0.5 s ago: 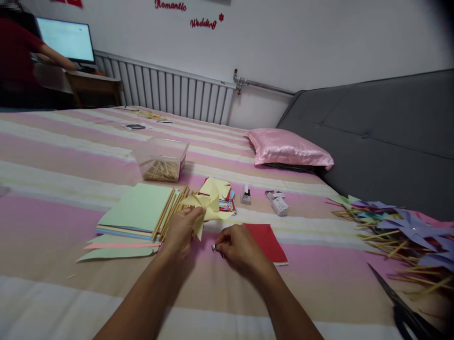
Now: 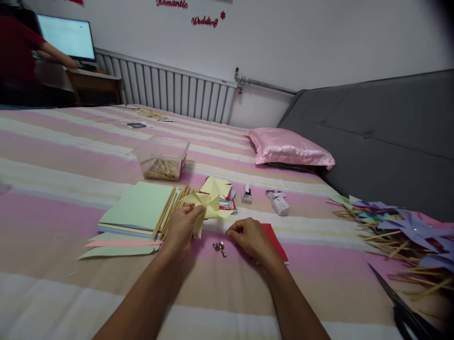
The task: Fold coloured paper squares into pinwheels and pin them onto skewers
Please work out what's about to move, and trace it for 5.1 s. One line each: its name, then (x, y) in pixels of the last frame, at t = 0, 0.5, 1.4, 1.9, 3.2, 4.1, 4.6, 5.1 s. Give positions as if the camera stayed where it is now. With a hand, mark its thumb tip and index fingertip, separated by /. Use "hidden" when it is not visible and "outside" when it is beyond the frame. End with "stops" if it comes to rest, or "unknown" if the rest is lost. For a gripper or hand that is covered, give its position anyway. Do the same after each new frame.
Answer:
yellow paper pinwheel: (207, 206) (207, 205) (209, 207) (210, 207) (222, 208) (222, 208) (224, 209) (225, 211)
left hand: (209, 206)/(205, 210) (210, 206)/(203, 213) (211, 206)/(203, 213) (211, 206)/(205, 212) (226, 212)/(221, 220) (227, 217)/(219, 220) (226, 214)/(221, 222) (229, 216)/(226, 216)
right hand: (232, 234)/(228, 241) (236, 235)/(228, 235) (232, 234)/(226, 235) (236, 219)/(232, 220) (226, 216)/(224, 214) (226, 214)/(229, 217) (225, 215)/(224, 206) (226, 216)/(223, 208)

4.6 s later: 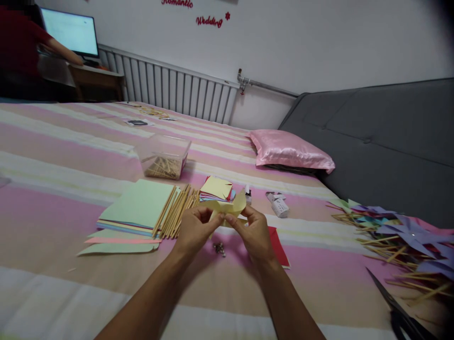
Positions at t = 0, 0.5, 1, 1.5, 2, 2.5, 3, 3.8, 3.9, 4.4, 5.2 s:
yellow paper pinwheel: (225, 209) (226, 211) (226, 211) (226, 211) (226, 212) (225, 213) (233, 213) (234, 212) (234, 212) (233, 212) (249, 208)
left hand: (227, 214)/(221, 222) (230, 216)/(227, 215) (231, 217)/(229, 215) (228, 215)/(228, 216) (231, 218)/(227, 221) (230, 218)/(226, 217) (215, 206)/(214, 212) (178, 212)/(175, 217) (179, 212)/(175, 218) (175, 214)/(174, 219) (202, 210)/(201, 213)
right hand: (226, 215)/(225, 206) (227, 216)/(224, 208) (227, 216)/(225, 209) (227, 215)/(224, 208) (229, 214)/(227, 208) (230, 212)/(225, 208) (233, 213)/(231, 208) (235, 212)/(233, 209) (235, 212)/(233, 209) (234, 213)/(232, 209) (249, 208)/(247, 201)

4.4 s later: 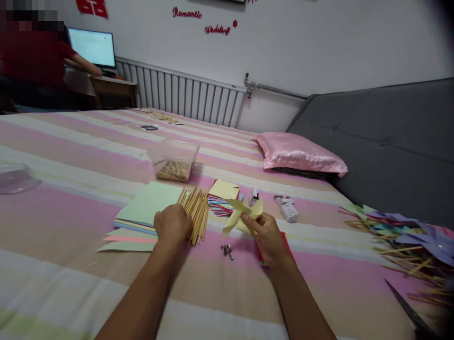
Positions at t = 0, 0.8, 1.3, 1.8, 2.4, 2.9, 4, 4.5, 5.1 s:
yellow paper pinwheel: (242, 214) (257, 211) (266, 208) (267, 212) (248, 227) (241, 229) stops
wooden skewer: hidden (217, 201) (228, 219) (219, 204) (212, 201) (225, 219) (237, 219) stops
left hand: (185, 215)/(184, 219) (212, 211)/(210, 214) (223, 220)/(222, 223) (209, 200)/(206, 196) (214, 204)/(220, 197) (228, 223)/(236, 218) (229, 226)/(232, 227) stops
right hand: (243, 215)/(240, 211) (258, 210)/(256, 204) (270, 206)/(269, 203) (269, 210)/(265, 209) (249, 225)/(246, 226) (248, 226)/(246, 224) (247, 227)/(249, 227) stops

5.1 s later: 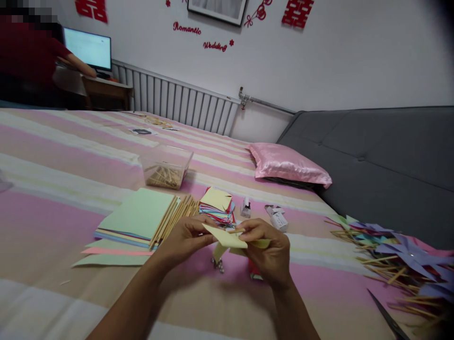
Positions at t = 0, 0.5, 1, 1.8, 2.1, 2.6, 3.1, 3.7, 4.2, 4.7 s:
yellow paper pinwheel: (233, 241) (229, 241) (230, 241) (230, 242) (229, 244) (231, 243) (231, 243) (233, 239) (245, 220) (245, 218)
wooden skewer: (231, 230) (229, 232) (230, 232) (231, 233) (231, 234) (233, 233) (238, 232) (243, 231) (222, 231) (224, 231)
left hand: (221, 237)/(223, 239) (221, 238)/(224, 241) (222, 238)/(224, 244) (222, 239)/(223, 244) (222, 241)/(226, 243) (221, 240)/(221, 248) (223, 242)/(225, 247) (226, 243)/(223, 256) (225, 234)/(224, 246) (226, 234)/(218, 253)
right hand: (239, 240)/(242, 242) (236, 240)/(238, 242) (236, 239)/(238, 241) (238, 240)/(239, 243) (237, 240)/(239, 245) (238, 241)/(241, 244) (239, 240)/(243, 246) (242, 237)/(260, 244) (248, 222)/(251, 212) (247, 219)/(245, 216)

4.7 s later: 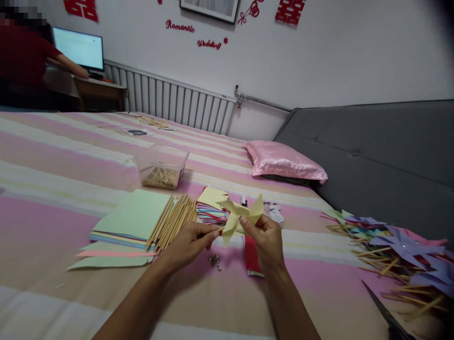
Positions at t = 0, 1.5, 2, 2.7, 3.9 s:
yellow paper pinwheel: (240, 216) (237, 210) (236, 207) (202, 196) (191, 263)
silver thumbtack: (240, 217) (237, 209) (236, 207) (202, 196) (191, 263)
wooden skewer: (219, 230) (219, 224) (218, 222) (193, 224) (173, 309)
left hand: (221, 233)/(213, 251) (221, 228)/(217, 245) (220, 227)/(220, 235) (198, 231)/(202, 229) outside/(184, 319)
right hand: (242, 217)/(240, 214) (247, 213)/(247, 217) (261, 208)/(258, 207) (220, 236)/(219, 233) (235, 329)/(228, 330)

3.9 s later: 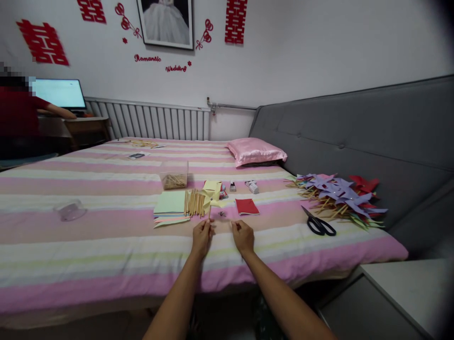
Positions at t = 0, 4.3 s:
yellow paper pinwheel: (211, 200) (220, 179)
silver thumbtack: (211, 200) (220, 179)
wooden skewer: (209, 215) (219, 192)
left hand: (213, 219)/(214, 221) (221, 195)/(223, 198)
right hand: (234, 222)/(233, 228) (257, 222)/(252, 225)

